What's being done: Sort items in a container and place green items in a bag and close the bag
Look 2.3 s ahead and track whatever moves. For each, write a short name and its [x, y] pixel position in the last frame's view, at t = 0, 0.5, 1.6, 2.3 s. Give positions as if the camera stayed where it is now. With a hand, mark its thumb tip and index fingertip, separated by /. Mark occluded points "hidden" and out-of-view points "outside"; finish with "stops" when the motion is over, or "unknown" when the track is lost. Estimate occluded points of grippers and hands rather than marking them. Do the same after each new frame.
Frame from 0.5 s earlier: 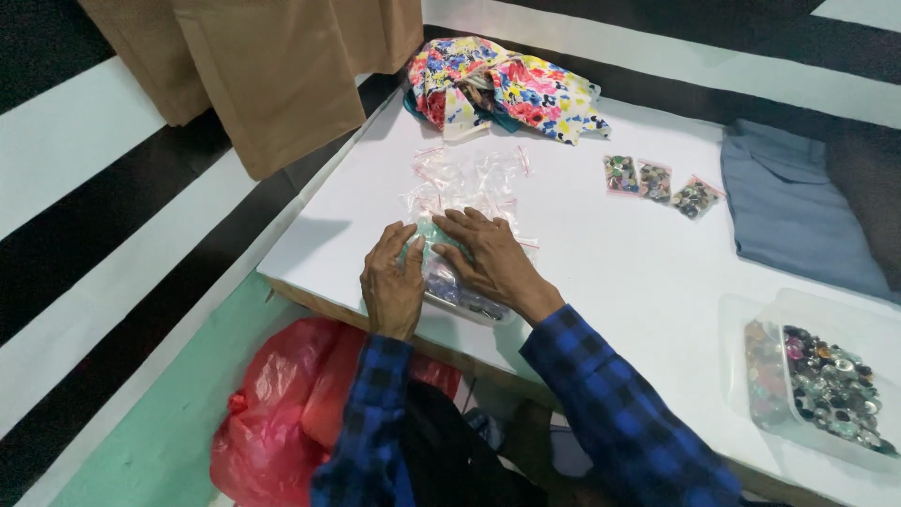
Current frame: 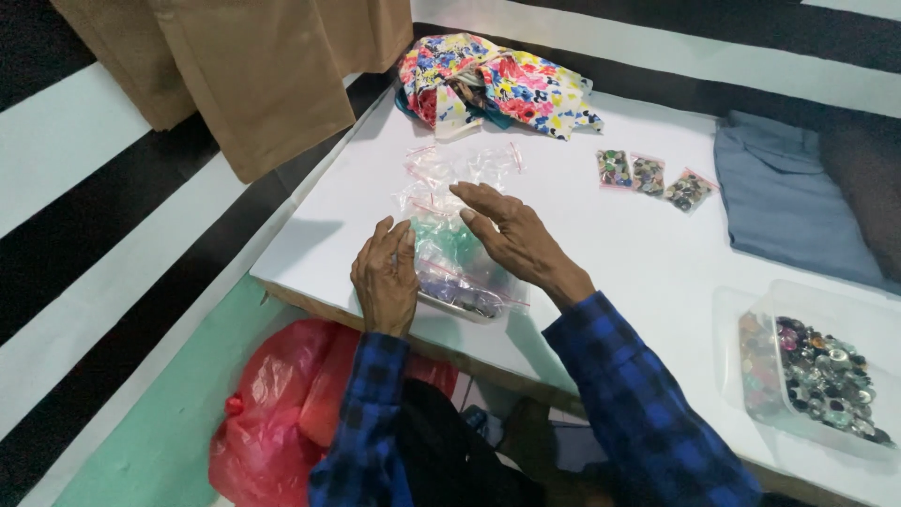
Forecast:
left hand: [411, 232]/[411, 222] [426, 238]/[421, 224] [441, 256]/[438, 242] [439, 252]/[439, 234]
right hand: [461, 211]/[450, 187] [454, 249]/[451, 219] [454, 252]/[459, 230] [456, 250]/[464, 226]

